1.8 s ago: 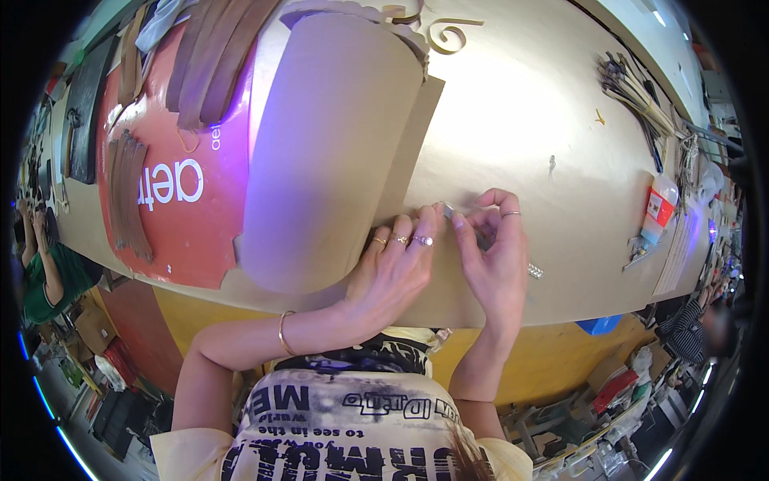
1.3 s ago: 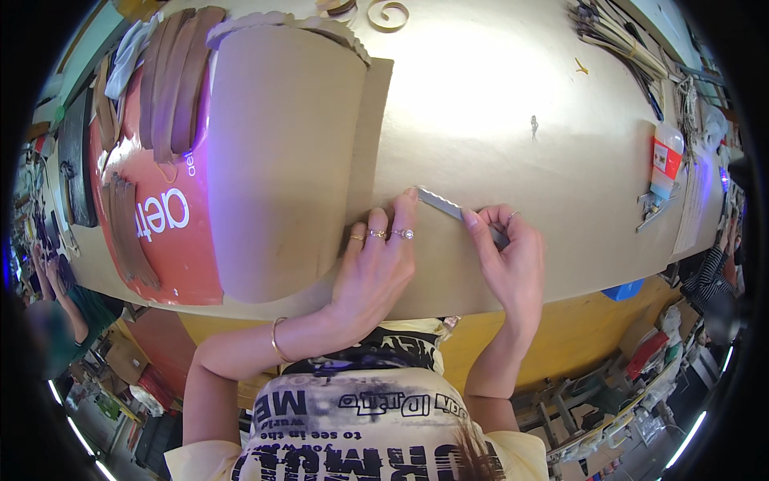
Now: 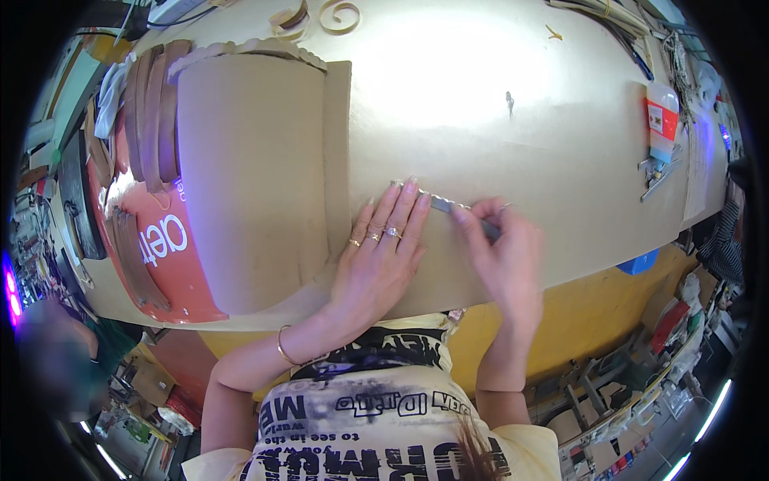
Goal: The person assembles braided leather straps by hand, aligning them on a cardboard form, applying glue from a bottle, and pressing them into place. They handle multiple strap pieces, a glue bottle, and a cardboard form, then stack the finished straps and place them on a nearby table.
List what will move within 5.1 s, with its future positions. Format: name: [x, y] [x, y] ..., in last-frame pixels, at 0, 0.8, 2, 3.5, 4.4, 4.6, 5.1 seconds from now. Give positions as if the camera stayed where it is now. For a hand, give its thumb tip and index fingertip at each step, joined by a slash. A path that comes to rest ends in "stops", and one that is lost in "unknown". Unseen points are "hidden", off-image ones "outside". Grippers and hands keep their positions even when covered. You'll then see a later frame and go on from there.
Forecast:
grey backing strip: [457, 212] [461, 210] [452, 205] outside outside stops
left hand: [415, 250]/[423, 195] [406, 245]/[430, 197] [440, 247]/[469, 213] [458, 256]/[477, 212] [453, 257]/[469, 216] [425, 281]/[439, 245] [475, 178]/[508, 117]
right hand: [464, 207]/[475, 219] [483, 215]/[493, 223] [478, 199]/[489, 215] outside outside [566, 0]/outside [572, 9]/outside

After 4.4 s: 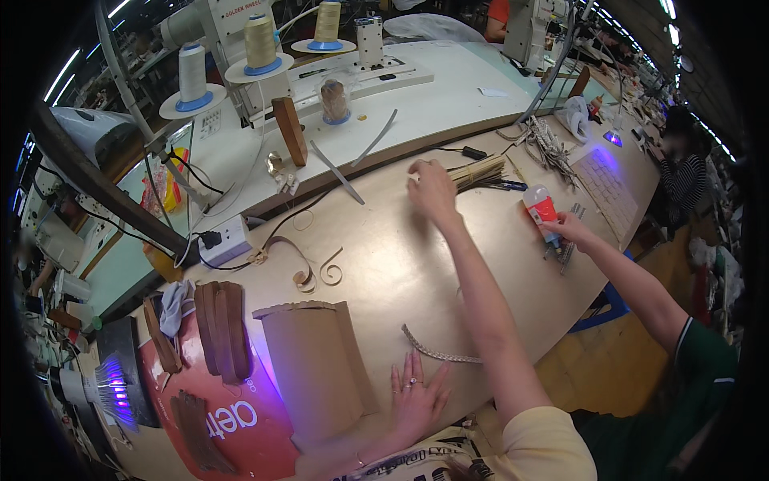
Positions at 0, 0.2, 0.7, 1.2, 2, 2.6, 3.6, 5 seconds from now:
grey backing strip with tan liner: hidden hidden hidden hidden [459, 180] [433, 191] [376, 370] [344, 327]
left hand: [447, 390]/[444, 362] [429, 407]/[428, 383] [412, 337]/[419, 306] [430, 200]/[428, 189] [432, 198]/[428, 194] [398, 211]/[398, 208] [348, 386]/[356, 375] [366, 382]/[360, 370]
right hand: [403, 178]/[414, 172] [446, 189]/[454, 175] [453, 191]/[451, 182] [454, 198]/[449, 186] [455, 196]/[456, 185] [454, 195]/[457, 180] [402, 357]/[378, 354] [384, 379]/[372, 370]

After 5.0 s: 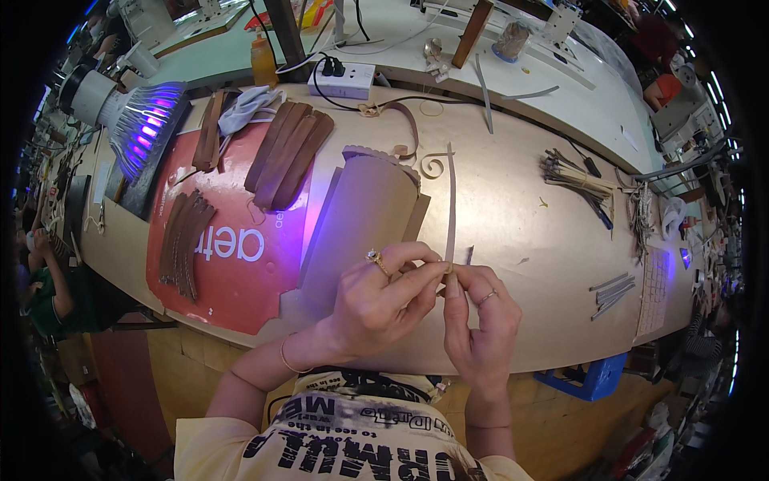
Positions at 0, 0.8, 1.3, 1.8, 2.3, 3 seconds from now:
grey backing strip with tan liner: [452, 210] [466, 209] [467, 210] [468, 210] [462, 220] [480, 224]

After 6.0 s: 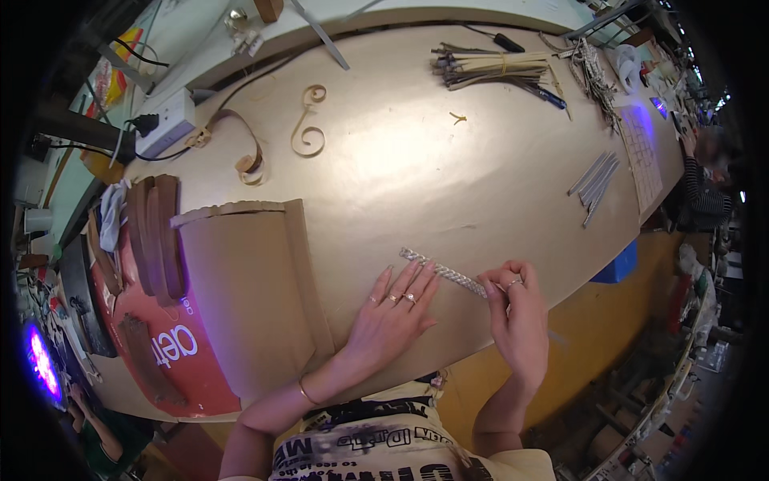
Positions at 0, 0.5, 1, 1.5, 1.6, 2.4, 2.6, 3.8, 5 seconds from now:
silver braided leather strap: [454, 275] [461, 272] [449, 260] [446, 265] [437, 273] [432, 273] stops
grey backing strip with tan liner: [517, 308] [508, 289] [486, 305] [468, 254] [462, 258] [404, 270] [402, 269] [426, 278] [421, 278]
left hand: [429, 318]/[433, 274] [422, 281]/[427, 252] [400, 326]/[410, 293] [445, 352]/[444, 306] [436, 340]/[428, 289] [412, 328]/[411, 293] [407, 333]/[405, 298] [375, 299]/[379, 264] [372, 305]/[373, 267]
right hand: [488, 279]/[486, 274] [497, 283]/[492, 273] [483, 305]/[482, 297] [457, 251]/[456, 247] [459, 259]/[458, 258] [407, 270]/[420, 239] [404, 268]/[419, 238] [435, 277]/[444, 281] [431, 277]/[442, 282]

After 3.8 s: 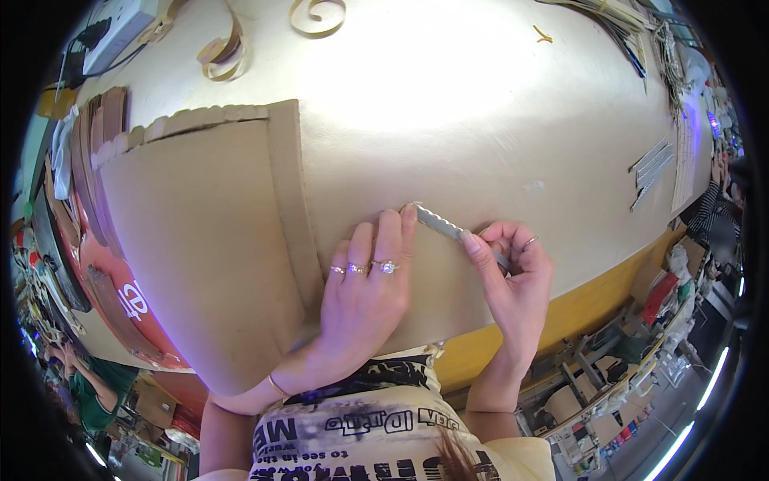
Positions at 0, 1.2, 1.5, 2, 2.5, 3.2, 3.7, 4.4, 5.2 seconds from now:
silver braided leather strap: [463, 233] [463, 233] [463, 233] [463, 233] [463, 233] [427, 237] stops
grey backing strip with tan liner: [460, 237] [454, 235] [457, 233] [464, 237] [462, 237] [415, 235] [421, 234] stops
left hand: [388, 253]/[400, 209] [383, 259]/[392, 212] [423, 277]/[438, 227] [423, 278]/[436, 220] [421, 274]/[452, 231] [401, 284]/[425, 234] [399, 283]/[422, 245] [398, 282]/[433, 247] [399, 278]/[423, 236]
right hand: [470, 236]/[479, 242] [466, 236]/[477, 243] [466, 229]/[478, 237] [490, 249]/[496, 258] [486, 246]/[494, 256] [454, 247]/[460, 256] [453, 248]/[460, 262] [467, 253]/[472, 264] [464, 251]/[470, 260]

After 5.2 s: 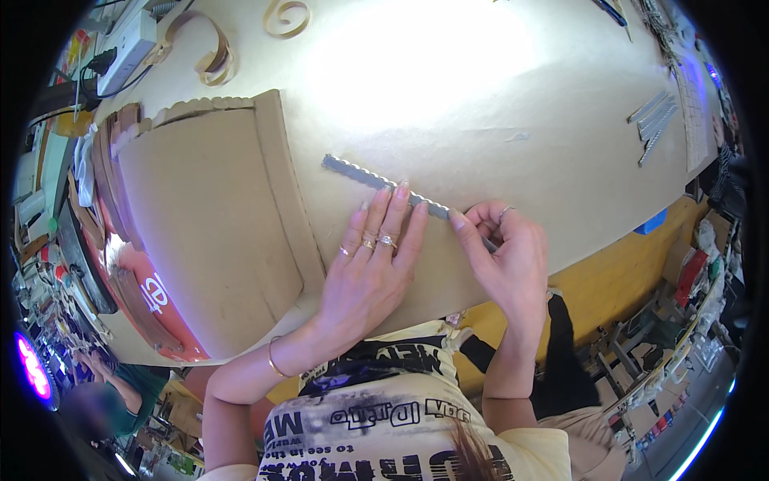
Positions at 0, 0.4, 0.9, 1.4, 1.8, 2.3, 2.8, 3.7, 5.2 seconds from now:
grey backing strip with tan liner: [418, 203] [417, 201] [414, 202] [409, 202] [403, 193] [402, 188] [428, 172] [433, 177] [403, 199]
left hand: [401, 253]/[417, 206] [400, 248]/[433, 211] [403, 246]/[438, 211] [403, 248]/[445, 223] [401, 238]/[449, 214] [411, 241]/[455, 215] [434, 229]/[471, 200] [443, 234]/[471, 203] [404, 255]/[450, 213]
right hand: [459, 217]/[469, 227] [474, 222]/[483, 236] [487, 225]/[491, 238] [478, 224]/[483, 233] [480, 216]/[483, 229] [475, 214]/[480, 221] [491, 203]/[497, 210] [503, 214]/[502, 229] [480, 225]/[485, 235]

